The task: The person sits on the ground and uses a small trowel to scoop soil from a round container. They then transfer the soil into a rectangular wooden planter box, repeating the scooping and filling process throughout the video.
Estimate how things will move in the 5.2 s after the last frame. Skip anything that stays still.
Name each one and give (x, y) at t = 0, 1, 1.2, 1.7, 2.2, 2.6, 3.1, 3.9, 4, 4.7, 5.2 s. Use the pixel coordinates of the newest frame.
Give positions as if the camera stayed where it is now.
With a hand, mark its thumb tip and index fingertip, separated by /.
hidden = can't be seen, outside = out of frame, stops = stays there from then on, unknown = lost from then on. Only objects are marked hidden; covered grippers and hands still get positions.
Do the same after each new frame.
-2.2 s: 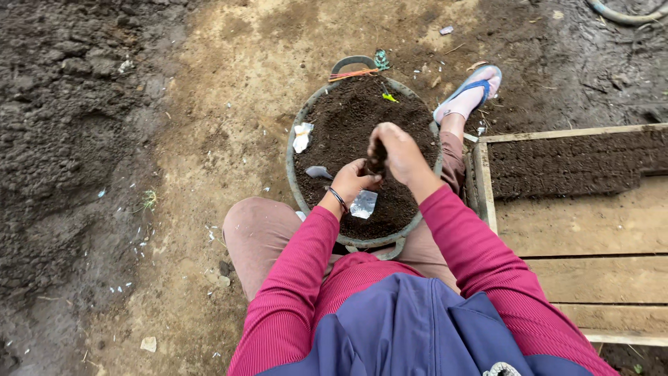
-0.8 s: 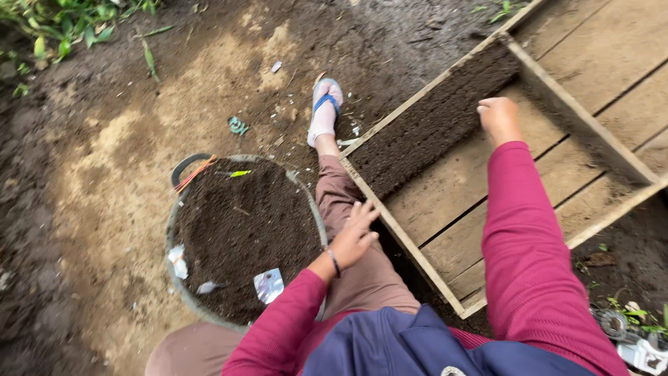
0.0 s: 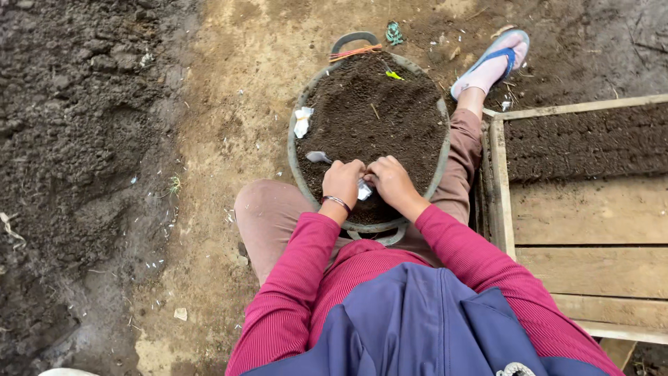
small clear plastic seedling bag: (364, 180) (365, 167) (366, 170) (368, 156) (379, 152) (374, 148) (372, 158) (544, 145) (627, 148) hidden hidden
left hand: (363, 175)/(361, 173) (360, 175)/(360, 166) (358, 157)/(360, 161) (360, 152)/(365, 147) (378, 159)/(374, 155) (379, 159)/(374, 152) (363, 157)/(369, 149) (504, 169)/(514, 142) (532, 181)/(549, 155) (519, 198)/(543, 175) (362, 178)/(362, 165)
right hand: (365, 178)/(369, 173) (379, 168)/(376, 167) (368, 170)/(369, 169) (377, 163)/(384, 156) (377, 102)/(372, 116) (355, 122)/(351, 129) (366, 167)/(362, 146) (537, 154)/(548, 137) (613, 154)/(632, 141) outside (380, 182)/(383, 161)

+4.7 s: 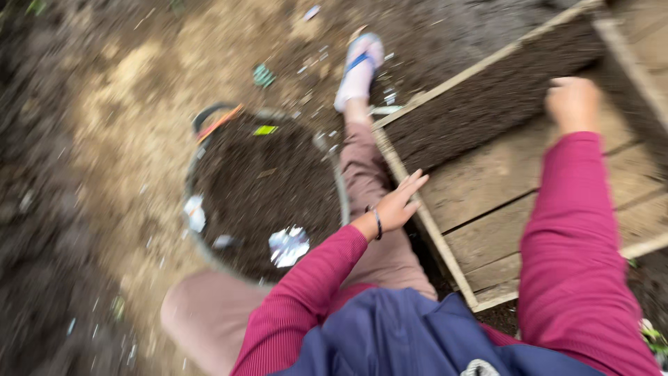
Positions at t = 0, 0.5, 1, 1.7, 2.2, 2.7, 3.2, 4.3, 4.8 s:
small clear plastic seedling bag: hidden hidden (276, 238) (272, 237) (273, 242) (273, 247) (269, 245) (253, 209) (253, 219)
left hand: (414, 206)/(423, 179) (274, 246)/(268, 234) (281, 244)/(262, 231) (264, 234)/(259, 227) (263, 236)/(257, 225) (264, 236)/(257, 228) (263, 241)/(265, 240) (258, 221)/(259, 218) (261, 227)/(258, 224)
right hand: (555, 93)/(553, 90) (287, 247)/(281, 226) (278, 230)/(274, 229) (272, 237)/(273, 232) (268, 239)/(267, 233) (268, 234)/(268, 231) (276, 245)/(269, 240) (215, 194)/(219, 194) (203, 218)/(207, 220)

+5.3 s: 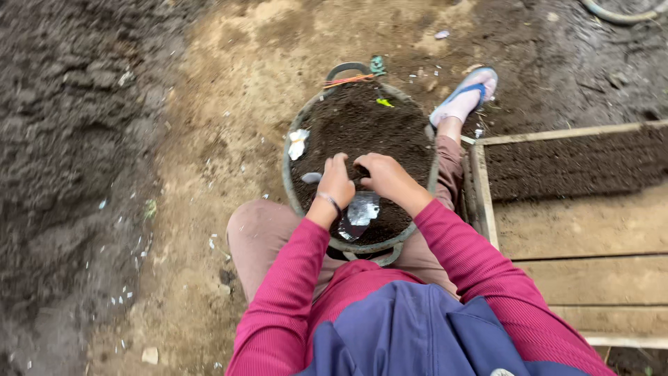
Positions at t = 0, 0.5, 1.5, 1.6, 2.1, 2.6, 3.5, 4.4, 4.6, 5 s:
small clear plastic seedling bag: (359, 172) (562, 169) hidden hidden hidden hidden hidden hidden hidden hidden
small clear plastic seedling bag: hidden hidden hidden hidden (365, 190) (371, 191) (352, 175) (376, 171) (373, 168) (370, 169)
left hand: (352, 180)/(347, 160) (469, 214)/(479, 197) (389, 186)/(401, 178) (353, 181)/(363, 172) (356, 198)/(352, 189) (372, 183)/(367, 181) (348, 175)/(353, 174) (377, 180)/(370, 176) (377, 179)/(374, 179) (364, 174)/(366, 159)
right hand: (361, 181)/(356, 165) (562, 174)/(569, 164) unknown

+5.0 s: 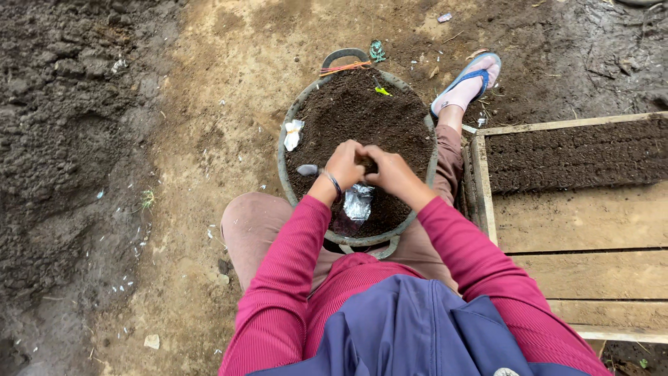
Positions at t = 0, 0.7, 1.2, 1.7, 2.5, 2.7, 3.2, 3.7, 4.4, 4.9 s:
small clear plastic seedling bag: (366, 165) outside outside hidden hidden hidden hidden hidden hidden hidden
small clear plastic seedling bag: hidden hidden hidden hidden (366, 174) (365, 173) (365, 178) (340, 173) (364, 156) (364, 155)
left hand: (360, 170)/(363, 154) (515, 229)/(532, 203) (512, 226)/(527, 202) (365, 168)/(366, 155) (364, 167)/(358, 171) (360, 170)/(360, 162) (361, 179)/(363, 175) (332, 169)/(340, 169) (362, 163)/(363, 159) (369, 167)/(365, 162)
right hand: (364, 179)/(362, 153) (667, 176)/outside outside (482, 137)/(480, 129) (369, 165)/(369, 164) (367, 165)/(368, 161) (374, 184)/(376, 177) (363, 168)/(350, 160) (362, 121)/(365, 124) (357, 127)/(351, 137)

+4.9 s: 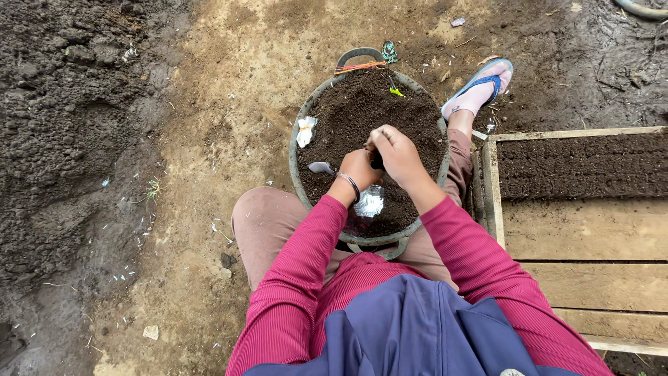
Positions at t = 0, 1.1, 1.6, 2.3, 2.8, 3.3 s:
small clear plastic seedling bag: (376, 160) (616, 175) outside hidden hidden hidden
left hand: (380, 172)/(376, 167) (542, 194)/(556, 169) (520, 209)/(535, 192) (366, 187)/(366, 178) (371, 184)/(365, 183) (373, 182)/(367, 183)
right hand: (373, 132)/(366, 142) (612, 180)/(621, 164) outside (443, 169)/(439, 154) (378, 186)/(378, 182) (380, 183)/(379, 182)

